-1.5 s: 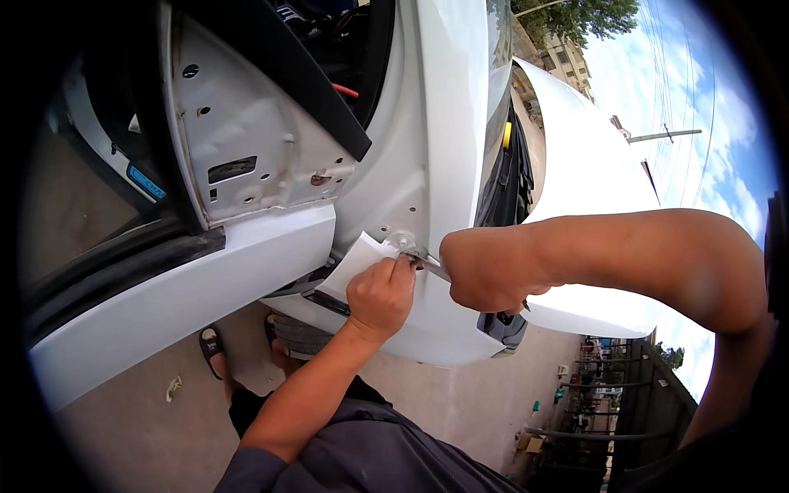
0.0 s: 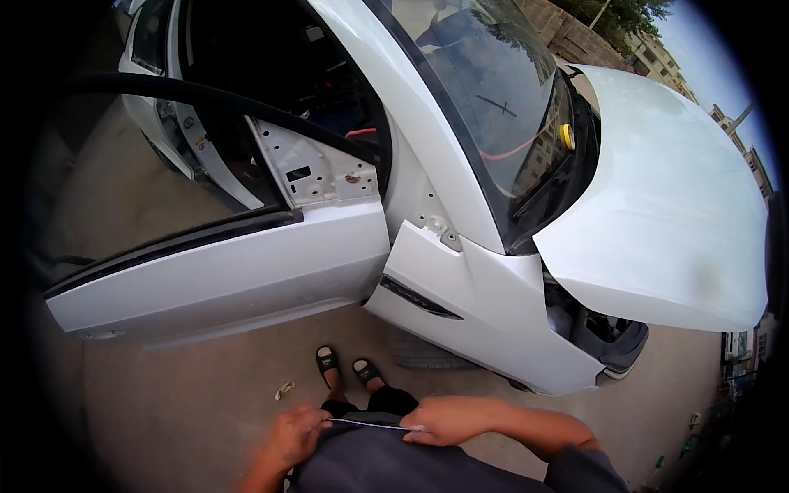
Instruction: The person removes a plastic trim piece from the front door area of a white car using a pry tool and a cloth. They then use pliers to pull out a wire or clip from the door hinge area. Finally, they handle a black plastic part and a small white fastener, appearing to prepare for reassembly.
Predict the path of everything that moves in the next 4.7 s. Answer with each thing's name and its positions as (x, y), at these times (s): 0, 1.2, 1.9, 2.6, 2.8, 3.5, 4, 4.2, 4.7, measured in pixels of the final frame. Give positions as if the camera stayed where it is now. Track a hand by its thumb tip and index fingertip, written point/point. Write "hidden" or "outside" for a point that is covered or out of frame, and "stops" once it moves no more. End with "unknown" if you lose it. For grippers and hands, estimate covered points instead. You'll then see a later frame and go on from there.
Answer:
flat metal forked pry tool: (374, 425) outside (90, 456) hidden hidden (57, 288) (71, 239) (75, 226) (149, 186)
small white plastic clip: hidden (167, 491) hidden hidden (66, 404) hidden hidden hidden hidden
left hand: (327, 424)/(327, 419) outside/(150, 492) unknown
right hand: (404, 440)/(419, 434) outside (98, 455)/(106, 455) unknown

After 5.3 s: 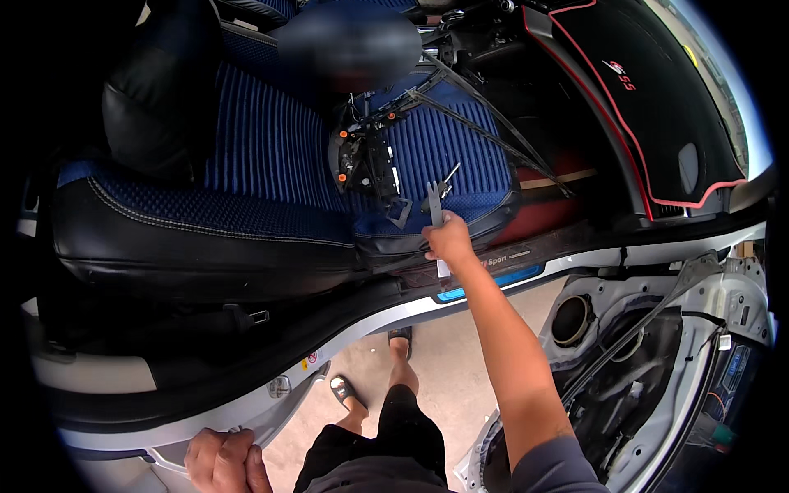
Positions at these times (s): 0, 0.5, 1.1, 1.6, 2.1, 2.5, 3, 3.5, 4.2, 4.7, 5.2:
flat metal forked pry tool: (438, 226) (410, 141) hidden hidden (431, 162) stops
black triangular plastic trim cover: hidden (391, 63) (395, 57) (384, 70) (414, 246) (387, 487) outside hidden outside hidden hidden
left hand: (249, 444)/(247, 434) (237, 432)/(235, 431) (255, 458)/(249, 453) (244, 430)/(237, 425) (274, 429)/(274, 421) outside outside unknown
right hand: (428, 229)/(433, 220) (412, 143)/(415, 143) (379, 81)/(399, 71) (380, 100)/(379, 98) (399, 302)/(393, 282) outside/(378, 481) outside outside outside outside outside

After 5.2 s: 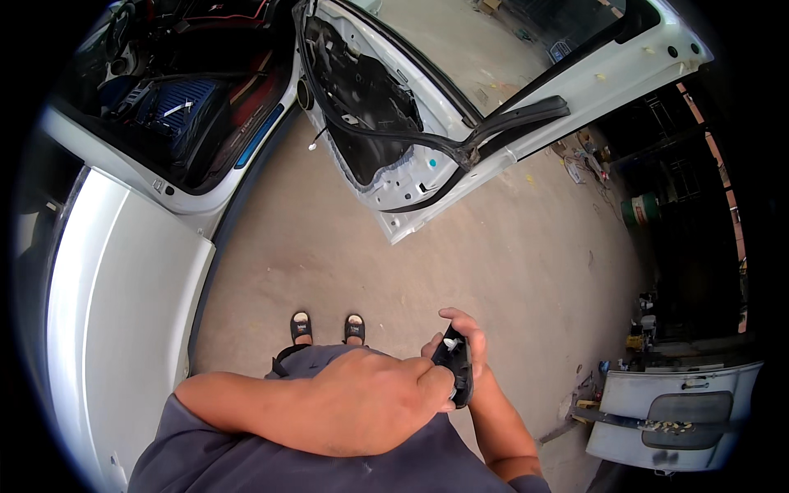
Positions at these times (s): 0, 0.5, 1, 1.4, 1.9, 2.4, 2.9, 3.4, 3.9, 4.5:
black triangular plastic trim cover: (456, 365) (429, 402) (413, 388) (411, 381) (404, 380) (402, 371) (400, 375) (399, 389) (400, 402) (379, 396)
small white plastic clip: (450, 344) (439, 371) (399, 378) (390, 360) (374, 353) (371, 338) (375, 341) (379, 360) (377, 378) hidden
left hand: (433, 410)/(421, 390) (398, 440)/(379, 420) (383, 388)/(392, 379) (379, 360)/(384, 374) (362, 357)/(369, 358) (363, 343)/(369, 344) (366, 352)/(370, 341) (356, 371)/(365, 353) (370, 381)/(358, 392) (336, 379)/(339, 365)
right hand: (434, 335)/(460, 346) (427, 365)/(425, 390) (400, 385)/(431, 368) (398, 407)/(424, 363) (393, 412)/(411, 359) (391, 409)/(412, 350) (395, 409)/(406, 364) (396, 412)/(403, 399) (389, 413)/(415, 383) (365, 425)/(375, 404)

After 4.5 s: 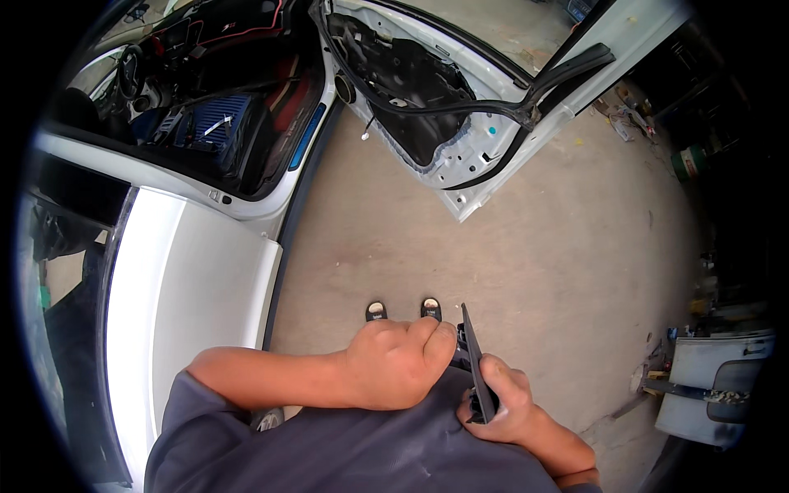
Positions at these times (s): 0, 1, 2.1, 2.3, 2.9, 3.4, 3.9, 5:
black triangular plastic trim cover: (477, 367) (570, 325) (648, 272) (659, 245) (644, 178) (637, 141) (605, 100) (518, 22)
small white plastic clip: hidden (563, 295) (648, 252) (658, 228) (639, 164) (628, 130) (594, 92) hidden
small white plastic clip: hidden (577, 326) (655, 270) (664, 242) (651, 175) (649, 142) (616, 102) hidden
left hand: (433, 354)/(437, 338) (575, 329)/(582, 323) (651, 269)/(655, 265) (660, 240)/(664, 236) (649, 173)/(650, 174) (647, 139)/(649, 146) (615, 103)/(615, 104) (512, 18)/(506, 19)
right hand: (460, 402)/(473, 377) (553, 352)/(557, 323) (639, 288)/(652, 272) (650, 258)/(664, 245) (641, 193)/(648, 176) (641, 153)/(640, 137) (615, 117)/(609, 96) (531, 32)/(527, 24)

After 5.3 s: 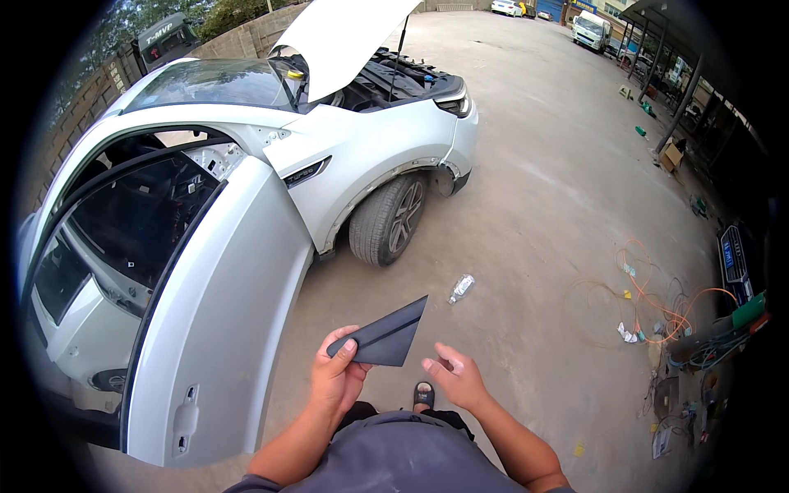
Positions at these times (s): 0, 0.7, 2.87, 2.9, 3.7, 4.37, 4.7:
black triangular plastic trim cover: (386, 338) (359, 254) (273, 152) (273, 152) (291, 142) (285, 148) (301, 166)
left hand: (351, 341)/(354, 331) (331, 263)/(335, 256) (258, 151)/(254, 150) (258, 151)/(254, 150) (279, 151)/(274, 141) (263, 157)/(259, 155) (277, 171)/(276, 173)
right hand: (423, 366)/(431, 350) (376, 254)/(373, 258) (295, 148)/(297, 156) (296, 148)/(297, 157) (297, 153)/(293, 161) (310, 138)/(305, 146) (323, 162)/(320, 173)

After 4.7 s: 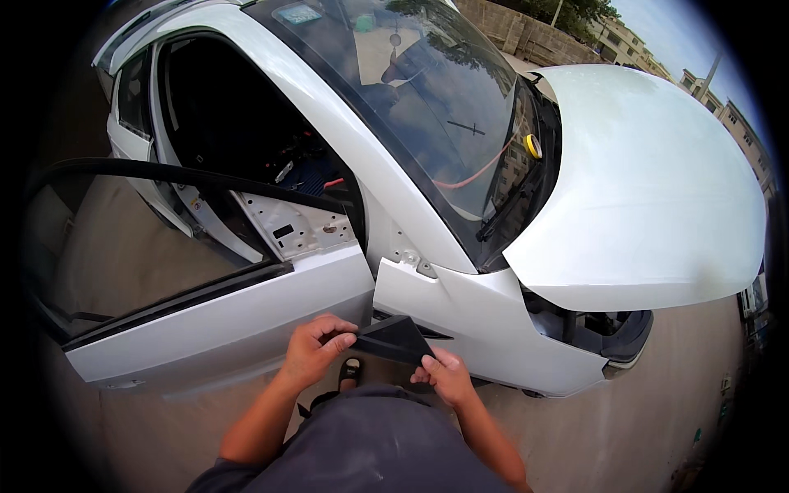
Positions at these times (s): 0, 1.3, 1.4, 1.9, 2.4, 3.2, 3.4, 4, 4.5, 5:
black triangular plastic trim cover: (394, 340) (246, 492) outside (164, 489) (111, 460) (78, 388) (78, 370) (91, 293) (110, 252) (131, 227)
small white plastic clip: hidden (250, 475) (225, 481) (162, 476) (109, 446) hidden hidden (92, 283) (115, 239) (144, 217)
small white plastic clip: hidden (245, 488) outside outside (114, 464) (78, 383) (78, 363) (87, 301) (108, 256) (134, 235)
left hand: (351, 338)/(353, 332) outside outside outside (112, 471)/(105, 467) (77, 383)/(76, 380) (76, 362)/(74, 358) (89, 287)/(87, 285) (112, 244)/(112, 243) (131, 213)/(132, 209)
right hand: (424, 357)/(416, 347) (256, 474)/(256, 470) (229, 479)/(231, 476) (168, 479)/(165, 467) (114, 451)/(110, 443) (78, 387)/(79, 378) (79, 366)/(81, 358) (85, 302)/(103, 296) (101, 258)/(116, 251) (129, 234)/(141, 230)

